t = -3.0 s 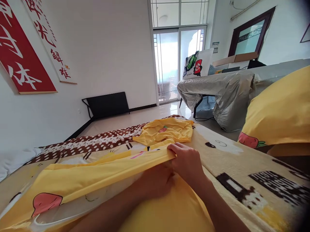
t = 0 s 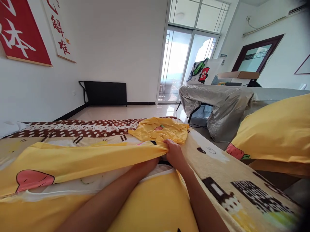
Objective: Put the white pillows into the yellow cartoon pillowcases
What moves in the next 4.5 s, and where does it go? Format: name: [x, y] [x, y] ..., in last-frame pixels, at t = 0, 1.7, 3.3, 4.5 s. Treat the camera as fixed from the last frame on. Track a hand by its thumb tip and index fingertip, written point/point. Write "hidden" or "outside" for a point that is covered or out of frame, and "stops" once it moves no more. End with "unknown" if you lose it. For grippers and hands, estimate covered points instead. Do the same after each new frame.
left hand: [163, 152]/[164, 146] [157, 163]/[163, 151] [164, 168]/[171, 153] [164, 161]/[167, 158]

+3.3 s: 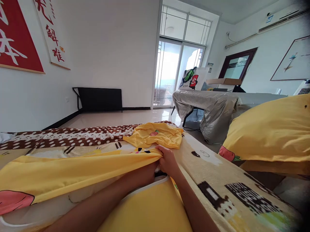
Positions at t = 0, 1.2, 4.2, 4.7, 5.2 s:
yellow cartoon pillowcase: [99, 170] [97, 171] [93, 175] [91, 176] [95, 176]
left hand: [158, 174]/[165, 159] [158, 167]/[161, 164] unknown
right hand: [161, 159]/[153, 154] [159, 157]/[153, 154] [159, 161]/[153, 158] [156, 161]/[151, 163] [155, 165]/[156, 160]

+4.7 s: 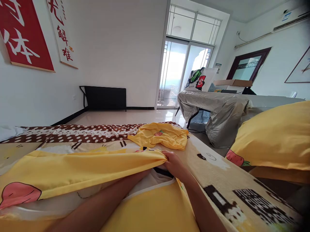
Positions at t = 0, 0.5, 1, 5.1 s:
yellow cartoon pillowcase: [99, 171] [103, 172] [92, 168] outside
white pillow: hidden hidden [68, 220] outside
right hand: [162, 161]/[157, 163] [162, 165]/[162, 160] [172, 143]/[169, 144] [163, 104]/[163, 117]

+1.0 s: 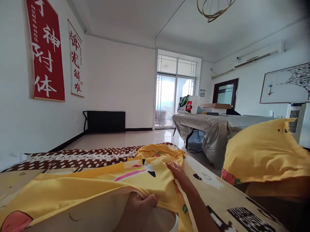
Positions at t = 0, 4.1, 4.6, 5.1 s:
yellow cartoon pillowcase: [104, 183] [35, 215] [52, 204] [86, 195]
white pillow: [94, 214] outside outside hidden
right hand: [164, 161]/[163, 162] [153, 132]/[155, 140] [152, 170]/[146, 166] [158, 174]/[151, 168]

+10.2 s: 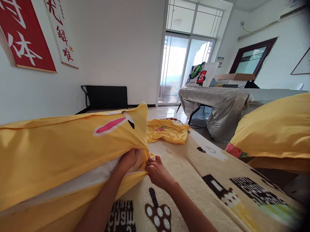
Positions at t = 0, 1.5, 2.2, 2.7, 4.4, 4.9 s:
yellow cartoon pillowcase: [77, 151] [81, 158] [80, 158] [82, 151] [79, 149] [84, 150]
white pillow: [77, 183] [87, 190] [86, 189] [82, 187] [81, 181] [85, 182]
right hand: [149, 172]/[148, 176] [150, 172]/[149, 175] [146, 161]/[147, 160] [146, 162]/[144, 158] [153, 162]/[151, 159] [153, 162]/[150, 161]

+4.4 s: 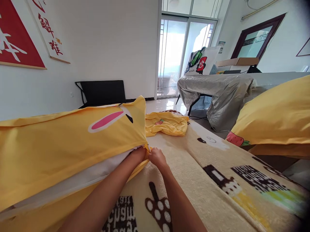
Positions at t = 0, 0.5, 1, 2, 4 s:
white pillow: [77, 180] [82, 181] [83, 181] [81, 174] [79, 178]
left hand: [151, 149]/[150, 147] [149, 148]/[148, 145] [148, 152]/[146, 149] [145, 154]/[145, 155] [146, 154]/[148, 155]
right hand: [151, 156]/[150, 154] [152, 156]/[149, 155] [149, 156]/[147, 155] [146, 154]/[145, 152] unknown

